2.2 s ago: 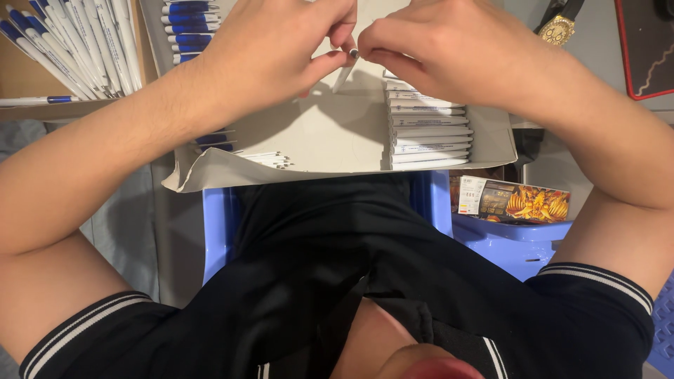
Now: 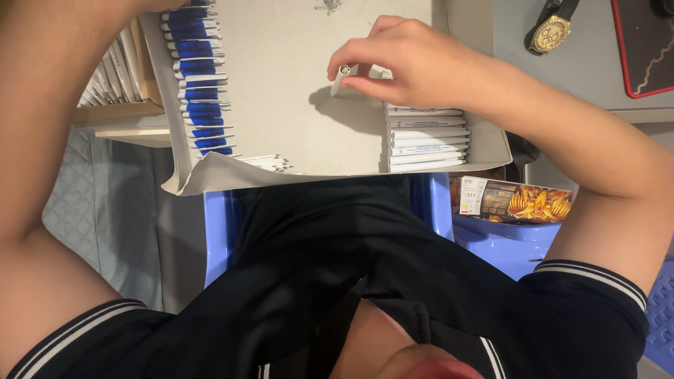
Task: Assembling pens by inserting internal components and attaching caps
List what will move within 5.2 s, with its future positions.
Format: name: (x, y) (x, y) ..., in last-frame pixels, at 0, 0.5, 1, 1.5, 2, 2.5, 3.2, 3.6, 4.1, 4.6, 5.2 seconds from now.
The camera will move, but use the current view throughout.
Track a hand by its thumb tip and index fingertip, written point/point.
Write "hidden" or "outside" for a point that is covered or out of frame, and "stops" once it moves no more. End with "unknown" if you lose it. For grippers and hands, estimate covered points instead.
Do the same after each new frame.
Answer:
white pen barrel: (339, 82) (338, 80) (351, 42) (360, 44) (364, 59) (369, 63) (356, 82) (363, 80) (359, 80) stops
blue and white pen cap with clip: hidden hidden (270, 4) (299, 38) (312, 56) (319, 61) (283, 86) (298, 88) (297, 89) (297, 79) (301, 83)
small beige pen plunger: (344, 71) (343, 70) (329, 29) (324, 38) hidden hidden hidden hidden hidden hidden hidden
right hand: (345, 83)/(335, 77) (344, 83)/(333, 82) (349, 51)/(353, 50) (350, 48)/(344, 46) (347, 63)/(343, 63) (350, 67)/(355, 66) (407, 82)/(398, 76) (401, 77)/(400, 77) (399, 75)/(395, 80) (400, 73)/(403, 93) (401, 72)/(404, 101)

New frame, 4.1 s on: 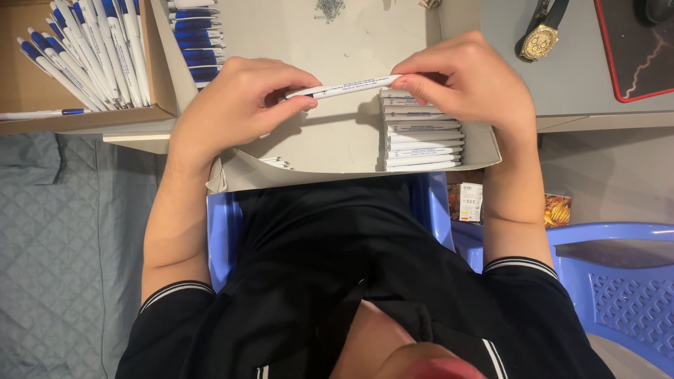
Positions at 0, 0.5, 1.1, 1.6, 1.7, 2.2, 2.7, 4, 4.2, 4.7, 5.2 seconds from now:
blue and white pen cap with clip: (299, 94) (299, 85) (303, 88) (302, 88) (301, 86) (313, 86) (301, 93) stops
left hand: (314, 100)/(317, 96) (309, 91)/(310, 82) (315, 97)/(326, 82) (313, 93)/(320, 85) (312, 90)/(318, 85) (311, 87)/(316, 95) (319, 100)/(324, 89) (318, 101)/(322, 92) (317, 100)/(321, 91) (317, 95)/(318, 99) (313, 91)/(315, 103)
right hand: (396, 81)/(393, 85) (397, 78)/(400, 98) (398, 77)/(402, 105) (395, 84)/(397, 94) (388, 94)/(395, 89) (386, 92)/(389, 102) (386, 91)/(388, 104) (391, 84)/(401, 118) (390, 85)/(405, 114) (385, 96)/(386, 95) (384, 96)/(391, 108)

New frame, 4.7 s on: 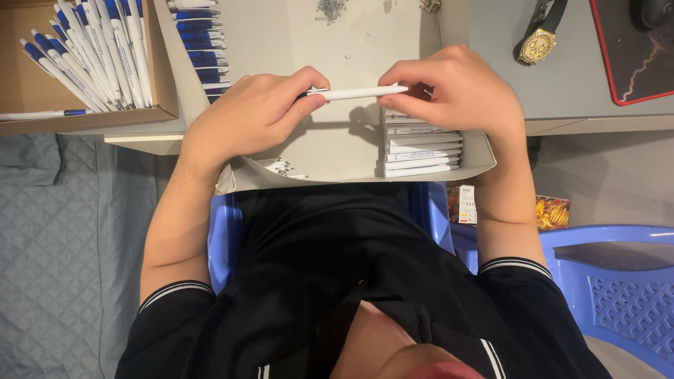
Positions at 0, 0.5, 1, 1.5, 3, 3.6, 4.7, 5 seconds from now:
left hand: (318, 96)/(318, 100) (314, 93)/(316, 104) (322, 111)/(326, 99) (325, 111)/(332, 96) (321, 103)/(339, 101) (325, 118)/(337, 99) (325, 109)/(341, 108) (324, 109)/(348, 104)
right hand: (385, 99)/(386, 97) (384, 97)/(391, 110) (383, 97)/(407, 116) (389, 90)/(399, 122) (381, 102)/(399, 114) (386, 97)/(397, 118) (379, 110)/(389, 107) (379, 107)/(401, 113)

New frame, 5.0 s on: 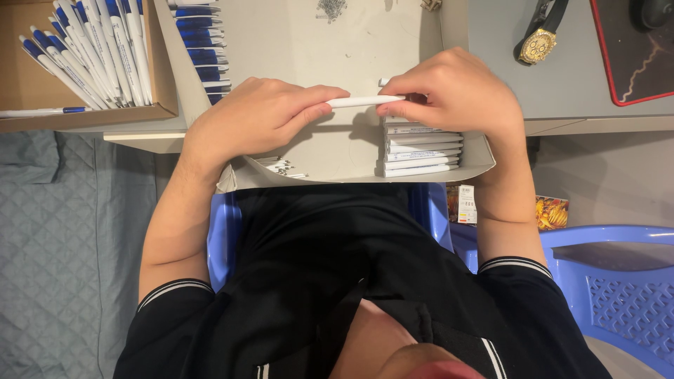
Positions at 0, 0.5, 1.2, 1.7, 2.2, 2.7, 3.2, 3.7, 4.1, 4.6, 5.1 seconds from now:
left hand: (325, 108)/(348, 103) (323, 104)/(344, 94) (326, 106)/(336, 98) (319, 98)/(334, 101) (323, 100)/(333, 101) (326, 108)/(333, 98) (326, 105)/(333, 102) (325, 102)/(334, 106) (322, 97)/(334, 99) (329, 112)/(333, 99) (327, 109)/(333, 93)
right hand: (379, 107)/(401, 113) (381, 104)/(429, 110) (388, 94)/(393, 123) (380, 108)/(393, 108) (383, 104)/(402, 115) (386, 99)/(405, 120) (387, 96)/(411, 120) (382, 108)/(387, 106) (385, 103)/(384, 111) (385, 103)/(410, 119) (386, 98)/(417, 118)

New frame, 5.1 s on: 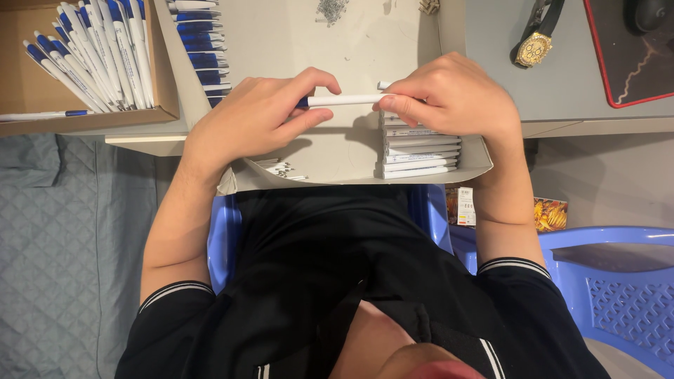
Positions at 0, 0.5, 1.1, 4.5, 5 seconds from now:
left hand: (325, 112)/(331, 96) (320, 105)/(327, 90) (320, 101)/(323, 90) (78, 44)/(48, 24) (161, 17)/(136, 39)
right hand: (384, 101)/(414, 120) (387, 95)/(403, 121) (387, 97)/(389, 120) (387, 102)/(400, 115) (387, 100)/(400, 112)

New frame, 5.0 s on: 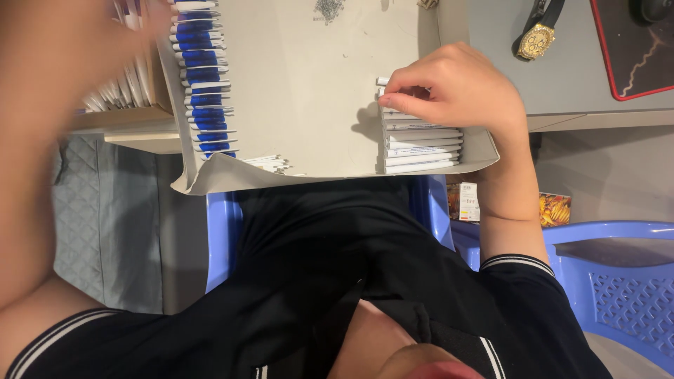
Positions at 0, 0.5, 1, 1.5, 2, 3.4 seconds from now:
left hand: (157, 12)/(133, 35) (282, 154)/(270, 148) (279, 154)/(272, 155) (266, 145)/(266, 157) (265, 143)/(261, 155) (275, 139)/(275, 151)

